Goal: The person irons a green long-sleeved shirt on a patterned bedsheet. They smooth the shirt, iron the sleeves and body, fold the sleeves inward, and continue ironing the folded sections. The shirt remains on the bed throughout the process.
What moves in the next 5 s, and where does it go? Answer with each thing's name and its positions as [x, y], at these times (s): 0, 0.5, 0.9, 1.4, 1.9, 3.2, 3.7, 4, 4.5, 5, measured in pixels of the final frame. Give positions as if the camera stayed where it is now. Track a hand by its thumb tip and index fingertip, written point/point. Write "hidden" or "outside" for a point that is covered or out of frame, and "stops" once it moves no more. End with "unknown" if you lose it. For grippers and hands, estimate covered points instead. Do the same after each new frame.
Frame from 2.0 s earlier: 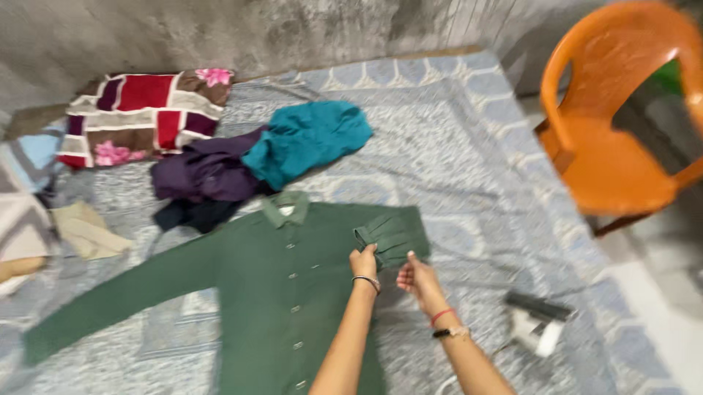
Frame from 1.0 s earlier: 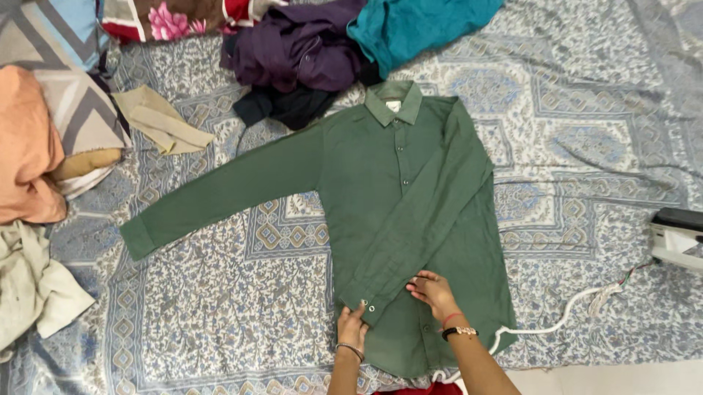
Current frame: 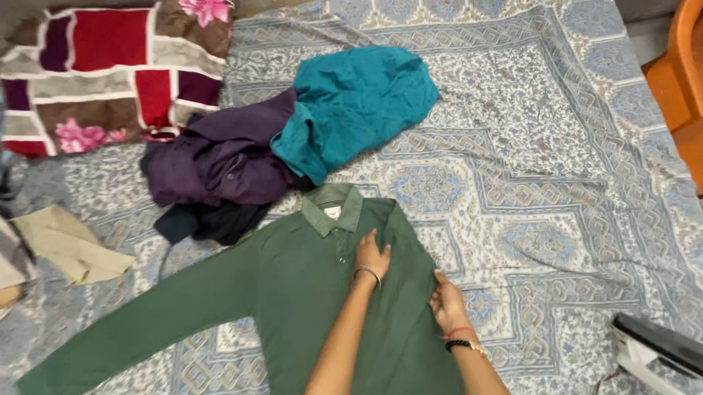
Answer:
green long-sleeved shirt: [349, 346] [351, 326] [352, 329] [356, 320] [359, 335] [341, 327] stops
white corded clothes iron: [659, 357] [659, 357] [659, 357] [659, 357] [659, 357] [659, 357] [659, 357] [611, 337] [571, 325] [430, 299]
left hand: [389, 244]/[374, 228] [403, 218]/[397, 211] [412, 237]/[412, 207] [365, 354]/[357, 323] outside outside outside/[618, 370] [601, 359]/[594, 342] [568, 332]/[567, 324] [402, 283]/[395, 271]
right hand: [435, 266]/[433, 273] [437, 262]/[443, 263] [418, 269]/[439, 245] [384, 317]/[396, 287] outside outside outside/[646, 390] [602, 388]/[617, 361] [569, 379]/[594, 349] [435, 310]/[445, 296]

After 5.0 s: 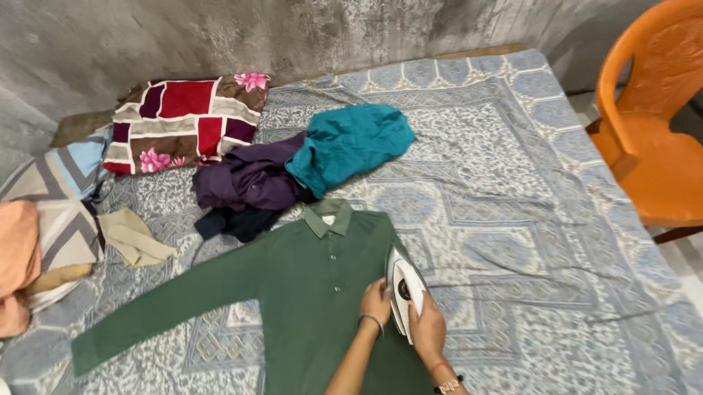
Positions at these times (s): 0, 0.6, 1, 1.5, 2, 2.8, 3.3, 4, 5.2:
white corded clothes iron: [405, 291] [386, 256] [382, 276] [364, 302] [368, 295] [402, 384] outside outside outside
left hand: [389, 288]/[383, 279] [367, 330]/[363, 284] [369, 329]/[365, 282] [356, 339]/[342, 302] [354, 375]/[340, 333] outside/[363, 376] outside outside outside
right hand: [411, 303]/[421, 293] [389, 262]/[402, 262] [387, 284]/[400, 277] [369, 312]/[384, 295] [369, 307]/[379, 291] [406, 390]/[425, 387] outside outside outside

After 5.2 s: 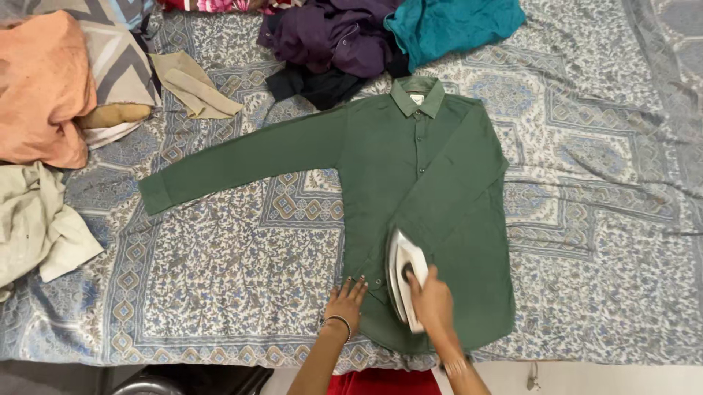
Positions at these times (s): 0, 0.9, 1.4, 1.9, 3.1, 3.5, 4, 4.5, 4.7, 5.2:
white corded clothes iron: [408, 276] [374, 295] [364, 322] [408, 226] [367, 172] [342, 142] [278, 132] [200, 145] [190, 152] [168, 156]
left hand: [358, 313]/[365, 282] [343, 309]/[335, 306] [332, 314]/[330, 309] [376, 272]/[383, 254] [340, 155]/[325, 132] [299, 153]/[275, 138] [228, 156]/[202, 144] [167, 174]/[149, 160] [162, 182]/[145, 173] [153, 187]/[122, 180]
right hand: [410, 273]/[428, 275] [371, 300]/[388, 290] [367, 331]/[383, 318] [409, 223]/[426, 228] [365, 170]/[382, 175] [338, 137]/[357, 130] [277, 134]/[286, 117] [198, 149]/[209, 131] [190, 156]/[199, 139] [165, 156]/[175, 136]

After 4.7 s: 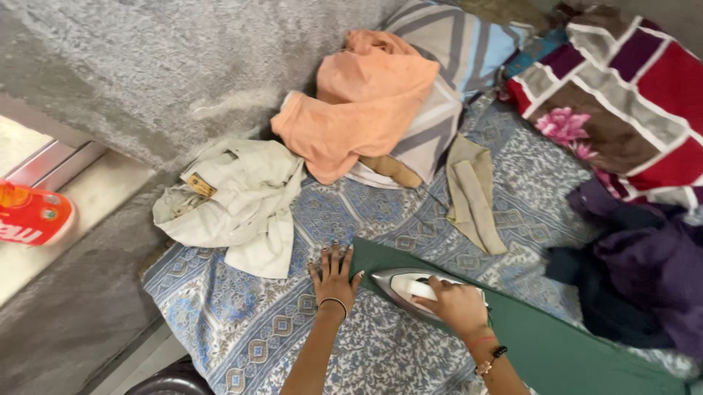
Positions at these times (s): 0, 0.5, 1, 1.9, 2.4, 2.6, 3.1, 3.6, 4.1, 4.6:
white corded clothes iron: [415, 292] [391, 274] [391, 258] [520, 337] outside outside outside outside outside outside
left hand: [357, 274]/[349, 249] [345, 270]/[329, 244] [343, 270]/[334, 238] [404, 295]/[389, 260] [512, 365]/[529, 337] outside/[595, 389] outside outside outside outside
right hand: [413, 298]/[433, 285] [390, 273]/[413, 260] [391, 262]/[416, 257] [524, 338]/[552, 332] outside outside outside outside outside outside

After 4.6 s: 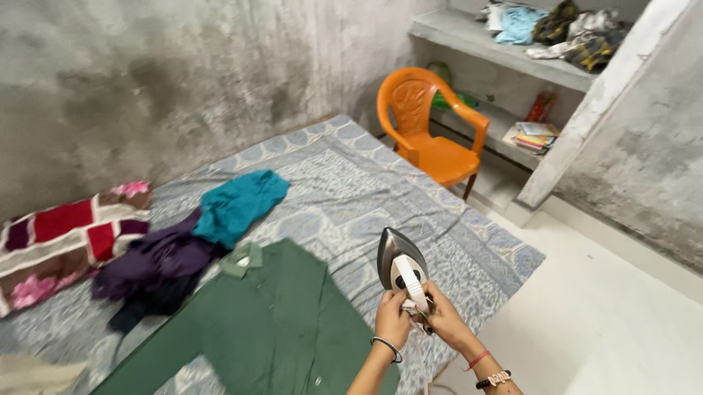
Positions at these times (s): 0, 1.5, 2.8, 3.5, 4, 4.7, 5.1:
white corded clothes iron: [404, 272] [381, 214] [377, 207] [360, 222] [360, 215] stops
left hand: [404, 308]/[409, 290] [391, 227]/[386, 223] [383, 224]/[377, 220] [372, 234]/[364, 232] [364, 234]/[354, 225] [306, 322]/[291, 303] outside/[234, 374]
right hand: [415, 313]/[413, 298] [390, 224]/[387, 221] [388, 218]/[386, 209] [376, 228]/[372, 222] [368, 230]/[367, 216] [309, 324]/[297, 300] unknown

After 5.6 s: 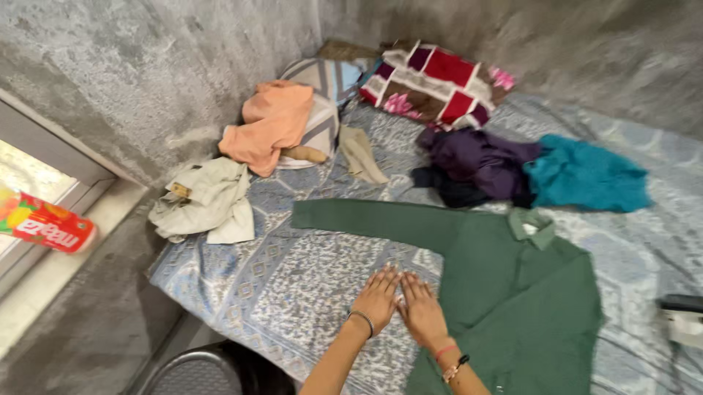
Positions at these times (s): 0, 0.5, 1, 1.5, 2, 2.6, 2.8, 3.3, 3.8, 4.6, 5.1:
green long-sleeved shirt: [514, 324] [514, 324] [514, 324] [516, 290] [509, 343] [492, 341] [486, 334] [474, 337] [496, 342] [503, 352] [501, 350]
left hand: [397, 298]/[398, 274] [346, 235]/[345, 219] [313, 221]/[315, 210] [352, 225]/[358, 230] [437, 292]/[427, 289] [511, 367]/[507, 367] [507, 378]/[503, 378] outside [463, 310]/[458, 312] [497, 261]/[493, 241] [486, 273]/[486, 248]
right hand: [397, 306]/[403, 281] [346, 234]/[352, 217] [346, 233]/[351, 220] [365, 241]/[372, 230] [476, 320]/[482, 308] outside outside outside [529, 345]/[534, 330] [530, 311]/[534, 312] [519, 325]/[535, 310]

